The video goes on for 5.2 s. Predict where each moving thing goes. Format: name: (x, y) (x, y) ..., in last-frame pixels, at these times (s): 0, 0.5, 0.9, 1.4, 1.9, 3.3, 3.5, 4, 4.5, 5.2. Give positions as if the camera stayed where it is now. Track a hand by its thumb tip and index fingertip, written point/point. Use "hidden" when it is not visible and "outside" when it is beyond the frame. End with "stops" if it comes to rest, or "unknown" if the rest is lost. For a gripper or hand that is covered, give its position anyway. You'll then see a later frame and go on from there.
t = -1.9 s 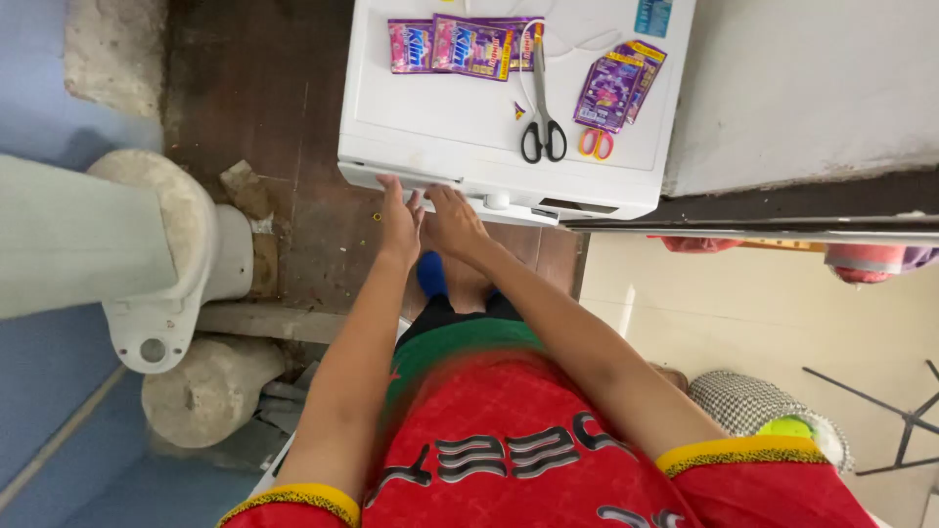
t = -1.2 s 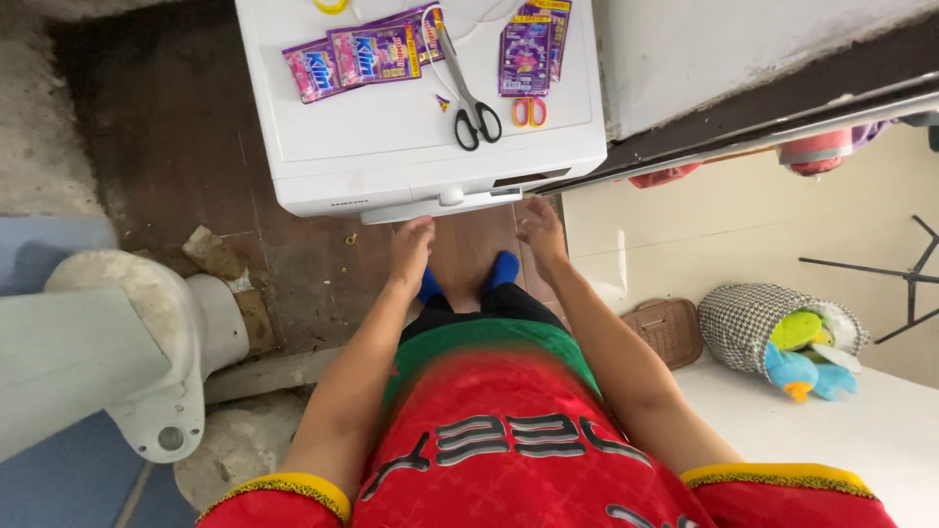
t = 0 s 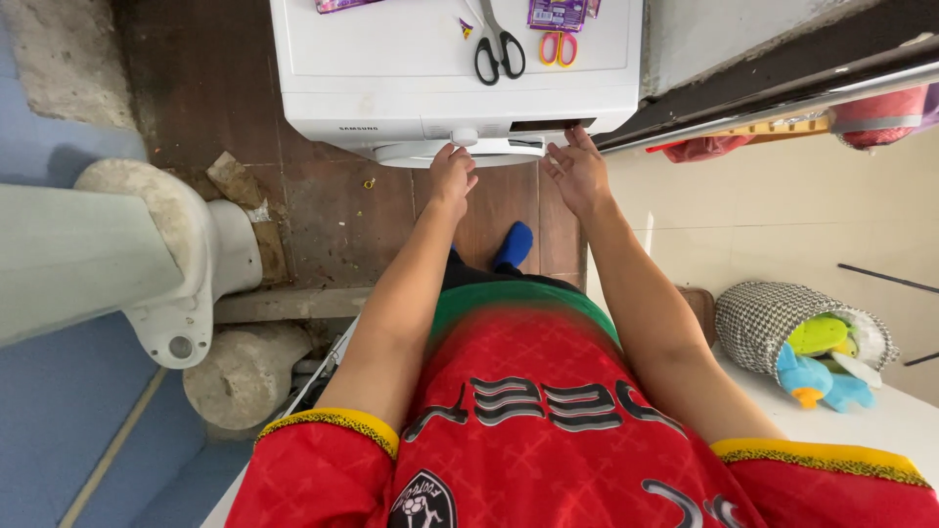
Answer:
left hand: (467, 157)/(453, 143) (473, 139)/(471, 138) (473, 138)/(463, 137) (470, 133)/(468, 138) (469, 133)/(468, 138) (462, 147)/(451, 142) (462, 150)/(451, 146) (464, 141)/(456, 139) (461, 146)/(455, 141) (455, 136)/(455, 142)
right hand: (564, 149)/(572, 122) (566, 150)/(579, 124) (565, 158)/(591, 131) (563, 153)/(588, 127) (562, 153)/(588, 128) (567, 147)/(597, 131) (573, 147)/(604, 129) (563, 153)/(582, 135) (545, 152)/(553, 116) (558, 168)/(568, 107)

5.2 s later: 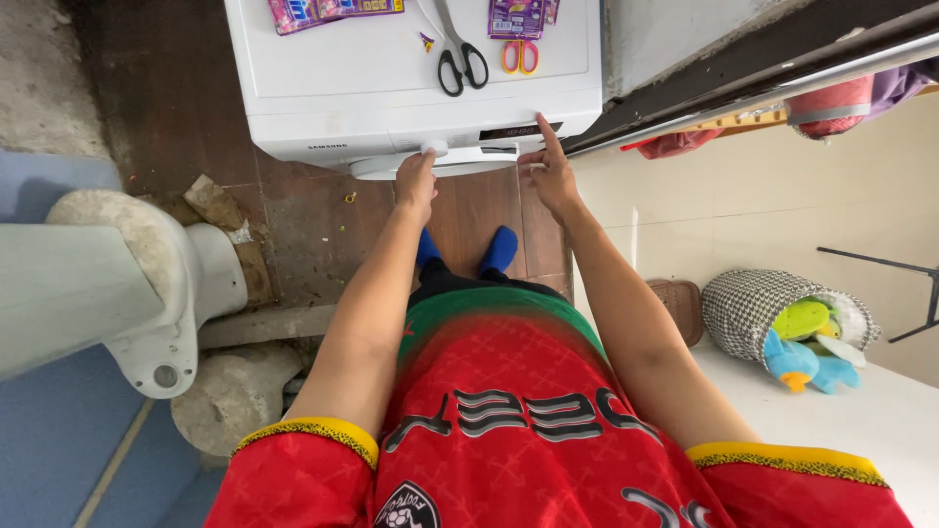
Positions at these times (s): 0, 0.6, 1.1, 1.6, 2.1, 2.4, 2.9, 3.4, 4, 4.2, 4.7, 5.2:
right hand: (535, 176)/(541, 115) (539, 172)/(539, 113) (539, 175)/(538, 113) (541, 175)/(537, 115) (540, 174)/(538, 115) (540, 175)/(537, 114) (539, 174)/(537, 114) (539, 174)/(538, 114) (538, 178)/(537, 112) (538, 177)/(536, 112) (536, 174)/(538, 113) (535, 167)/(548, 151)

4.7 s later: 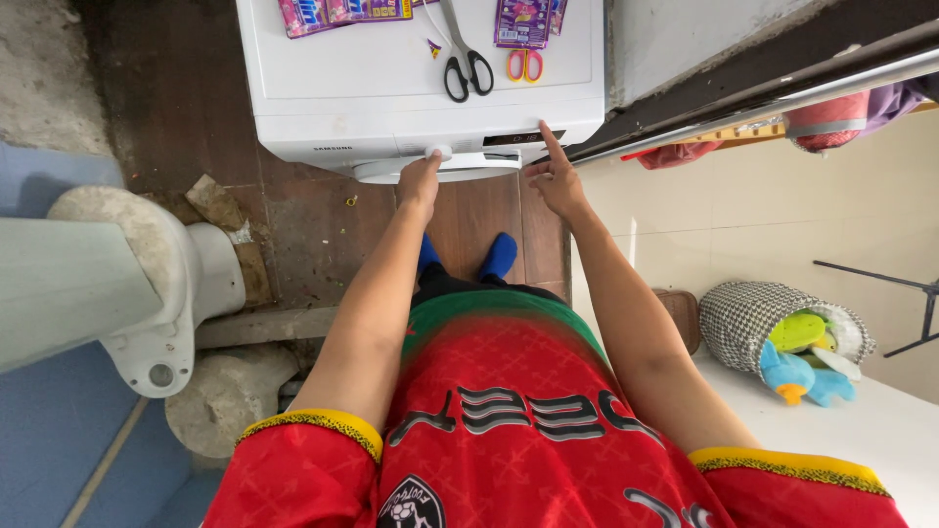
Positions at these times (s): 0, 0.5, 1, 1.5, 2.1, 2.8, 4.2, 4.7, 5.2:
left hand: (437, 151)/(438, 162) (438, 153)/(429, 164) (428, 151)/(415, 158) (428, 156)/(419, 156) (427, 159)/(420, 157) (427, 159)/(421, 154) (414, 150)/(413, 144) (405, 151)/(388, 122) (399, 160)/(387, 123)
right hand: (540, 181)/(543, 122) (538, 175)/(551, 159) (535, 170)/(547, 154) (535, 169)/(547, 152) (534, 167)/(546, 152) (532, 158)/(544, 151) (520, 168)/(534, 114) (518, 171)/(529, 120) (519, 174)/(529, 120)

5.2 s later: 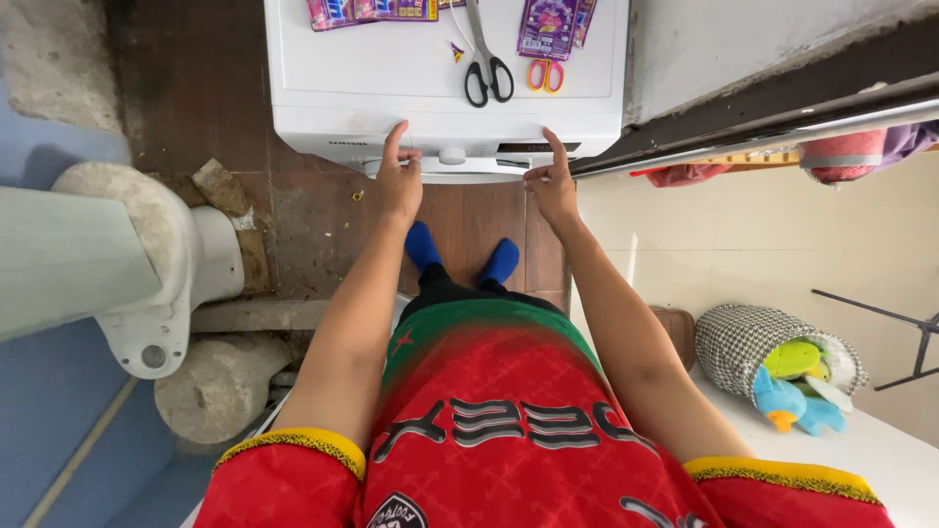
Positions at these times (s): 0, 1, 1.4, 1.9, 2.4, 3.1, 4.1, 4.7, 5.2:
left hand: (414, 162)/(405, 124) (416, 167)/(404, 124) (413, 175)/(410, 149) (418, 176)/(415, 152) (425, 180)/(421, 158) (428, 168)/(424, 134) (400, 180)/(399, 122) stops
right hand: (533, 185)/(546, 131) (559, 181)/(553, 131) (586, 184)/(590, 146) (590, 182)/(594, 144) (582, 180)/(587, 141) (553, 179)/(567, 129) stops

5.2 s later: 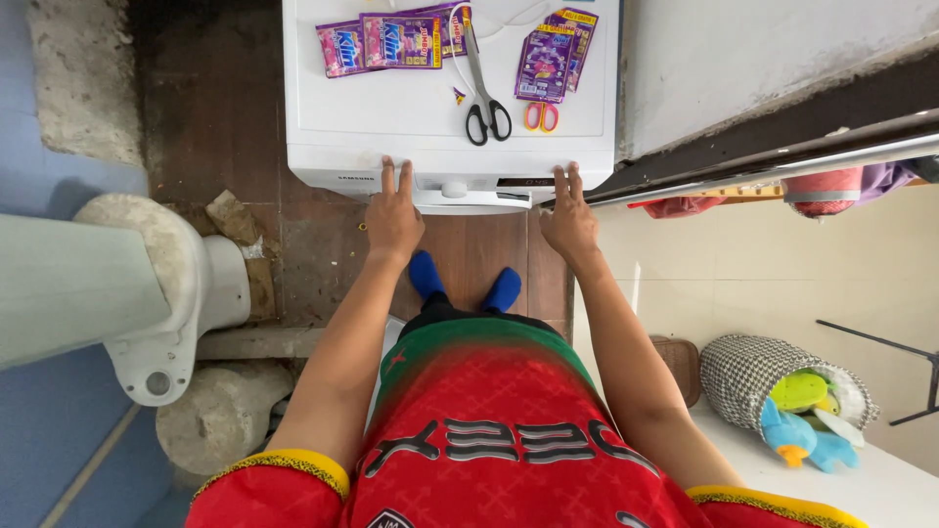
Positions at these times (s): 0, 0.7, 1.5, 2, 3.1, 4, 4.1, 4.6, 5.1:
strip of purple So Klin detergent sachets: (393, 41) (393, 41) (393, 41) (393, 41) (393, 41) (382, 23) (379, 26) (381, 34) (381, 39)
left hand: (408, 214)/(404, 162) (409, 214)/(405, 163) (407, 213)/(405, 161) (409, 213)/(405, 163) (420, 158)/(407, 126) (397, 68)/(372, 9) (398, 68)/(367, 10) (399, 71)/(368, 10) (414, 76)/(381, 8)
right hand: (543, 215)/(561, 166) (546, 217)/(563, 167) (549, 218)/(562, 168) (547, 219)/(562, 169) (538, 79)/(579, 45) (422, 87)/(418, 47) (424, 88)/(421, 50) (460, 87)/(463, 49) (519, 81)/(568, 46)

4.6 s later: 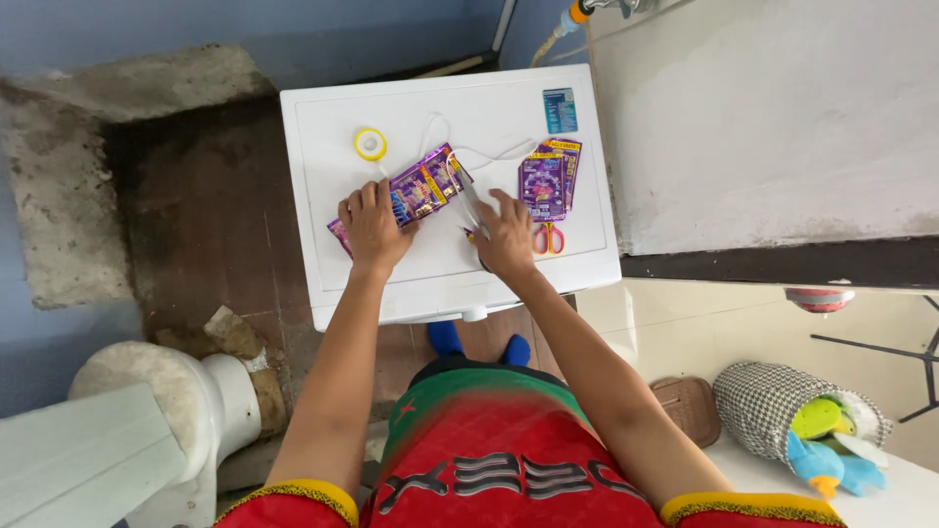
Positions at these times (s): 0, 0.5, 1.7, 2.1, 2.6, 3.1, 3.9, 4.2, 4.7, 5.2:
left hand: (417, 226)/(384, 182) (433, 231)/(398, 182) (492, 244)/(480, 219) (570, 275)/(571, 255) (685, 354)/(692, 340) (770, 404)/(780, 397) (893, 396)/(900, 392) outside outside outside
right hand: (478, 234)/(477, 203) (527, 212)/(568, 178) (561, 237)/(574, 219) (608, 274)/(619, 256) (704, 371)/(717, 359) (787, 434)/(800, 425) (899, 440)/(916, 434) outside outside outside

